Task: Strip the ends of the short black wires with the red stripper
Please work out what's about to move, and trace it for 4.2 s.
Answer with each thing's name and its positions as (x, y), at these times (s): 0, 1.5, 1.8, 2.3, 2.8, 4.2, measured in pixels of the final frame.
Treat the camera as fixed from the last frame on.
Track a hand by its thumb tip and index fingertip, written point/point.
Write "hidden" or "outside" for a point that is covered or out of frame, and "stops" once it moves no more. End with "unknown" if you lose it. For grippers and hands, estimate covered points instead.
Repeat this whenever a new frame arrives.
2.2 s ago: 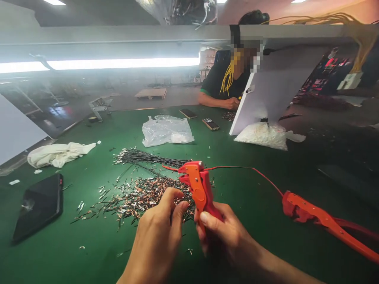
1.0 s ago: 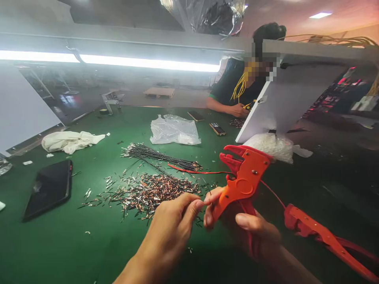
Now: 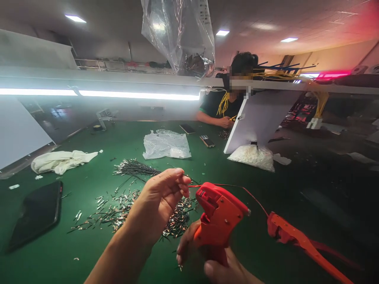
red wire stripper: (217, 223) (213, 221) (213, 219) (198, 225) (195, 210) (195, 220)
short black wire: (189, 180) (181, 187) (178, 189) (168, 199) hidden hidden
left hand: (184, 172)/(182, 173) (187, 178)/(183, 187) (183, 184)/(178, 190) (171, 192)/(169, 197) (160, 187)/(156, 197) (153, 187)/(142, 201)
right hand: (207, 273)/(190, 268) (202, 256)/(192, 255) (200, 252)/(196, 265) (192, 253)/(190, 268) (198, 228)/(180, 222) (194, 264)/(179, 231)

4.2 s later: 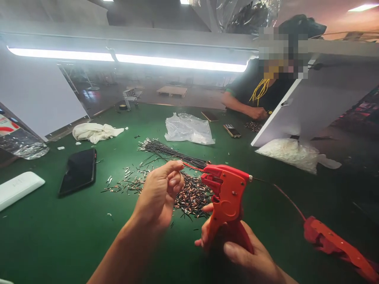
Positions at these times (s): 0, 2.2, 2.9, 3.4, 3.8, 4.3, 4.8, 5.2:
red wire stripper: (227, 204) (237, 208) (252, 183) (242, 185) (236, 184) (233, 188) (233, 189) (227, 196)
short black wire: hidden hidden hidden hidden (212, 208) (215, 209) (185, 216) (184, 220)
left hand: (184, 161)/(174, 172) (193, 182)/(192, 184) (196, 189)/(200, 198) (204, 198)/(203, 209) (203, 204)/(205, 216) (205, 205)/(208, 214) (210, 216)/(213, 226) (209, 226)/(213, 239)
right hand: (228, 246)/(207, 210) (236, 249)/(231, 254) (233, 204)/(232, 195) (226, 211)/(225, 203) (223, 211)/(222, 203) (221, 213)/(221, 205) (224, 215)/(223, 205) (224, 221)/(224, 216)

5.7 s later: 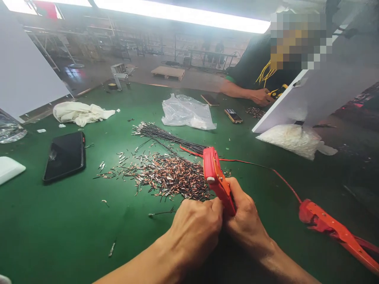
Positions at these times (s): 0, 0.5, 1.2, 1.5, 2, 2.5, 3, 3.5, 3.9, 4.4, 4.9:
red wire stripper: (217, 180) (216, 172) (246, 182) (237, 189) (238, 190) (235, 191) (235, 191) (235, 194) (236, 191) (230, 198) (232, 201)
short black wire: (184, 209) (187, 212) (193, 161) (198, 165) (200, 169) (201, 169) (203, 171) (200, 171) (197, 175) (194, 175) (193, 176)
left hand: (204, 216)/(216, 218) (204, 213)/(217, 209) (187, 164)/(194, 163) (190, 167)/(198, 167) (194, 171)/(200, 175) (195, 171)/(201, 174) (192, 172)/(203, 174) (192, 172)/(198, 175) (191, 173)/(196, 177) (187, 172)/(190, 185) (191, 171)/(187, 190)
right hand: (222, 198)/(219, 197) (220, 194)/(220, 190) (257, 224)/(234, 208) (250, 233)/(227, 217) (246, 226)/(225, 219) (245, 228)/(224, 220) (246, 225)/(228, 224) (238, 221)/(226, 224) (239, 216)/(229, 231) (240, 234)/(219, 236) (246, 240)/(219, 238)

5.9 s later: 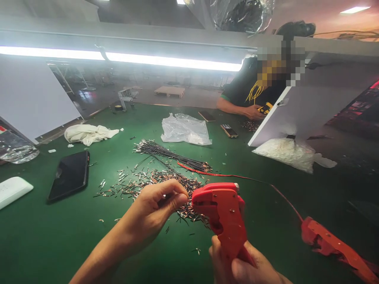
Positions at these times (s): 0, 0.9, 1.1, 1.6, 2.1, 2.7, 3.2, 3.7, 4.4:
red wire stripper: (229, 221) (227, 225) (224, 221) (221, 224) (218, 225) (224, 223) (220, 224) (220, 225) (220, 227)
left hand: (188, 196)/(186, 208) (186, 197)/(189, 206) (185, 199)/(189, 203) (179, 196)/(183, 205) (178, 197)/(175, 218) (182, 203)/(182, 199) (178, 196)/(177, 208) (181, 194)/(176, 210) (185, 198)/(178, 215)
right hand: (221, 269)/(211, 260) (223, 273)/(223, 278) (225, 265)/(219, 279) (225, 271)/outside (222, 275)/outside (223, 271)/(209, 268) (225, 273)/(210, 281) (225, 281)/outside outside

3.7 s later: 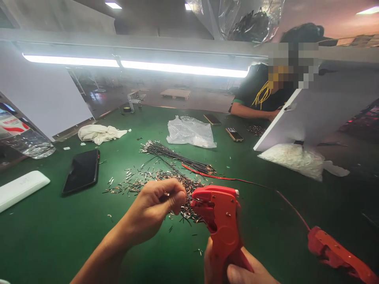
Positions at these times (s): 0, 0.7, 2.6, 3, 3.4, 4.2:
red wire stripper: (223, 226) (223, 228) hidden (229, 217) (230, 204) (228, 183)
short black wire: (188, 197) (190, 201) (186, 196) (187, 186) (192, 188) hidden
left hand: (186, 193)/(181, 208) (190, 198)/(183, 214) (184, 195)/(180, 206) (183, 188)/(185, 199) (191, 189)/(186, 199) (210, 184)/(212, 182)

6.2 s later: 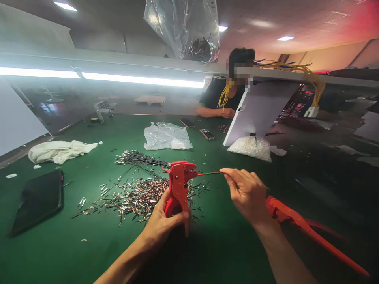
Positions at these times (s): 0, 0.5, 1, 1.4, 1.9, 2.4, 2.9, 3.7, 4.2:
red wire stripper: (178, 192) (185, 197) stops
short black wire: (223, 174) (226, 178) (229, 179) (225, 180) (225, 183) (224, 183) (226, 183) (225, 184) (222, 182)
left hand: (191, 212)/(185, 188) (194, 224)/(190, 199) (196, 225)/(190, 200) (197, 226)/(193, 210) (200, 231)/(190, 224) (201, 232)/(192, 225) (201, 234)/(190, 230) (202, 232)/(186, 235) (201, 224)/(183, 226)
right hand: (226, 175)/(219, 174) (228, 179)/(220, 179) (230, 181)/(222, 181) (223, 182)/(216, 181) (224, 185)/(217, 183) (224, 185)/(218, 185) (225, 186)/(219, 186) (224, 186)/(218, 187) (221, 184)/(214, 185)

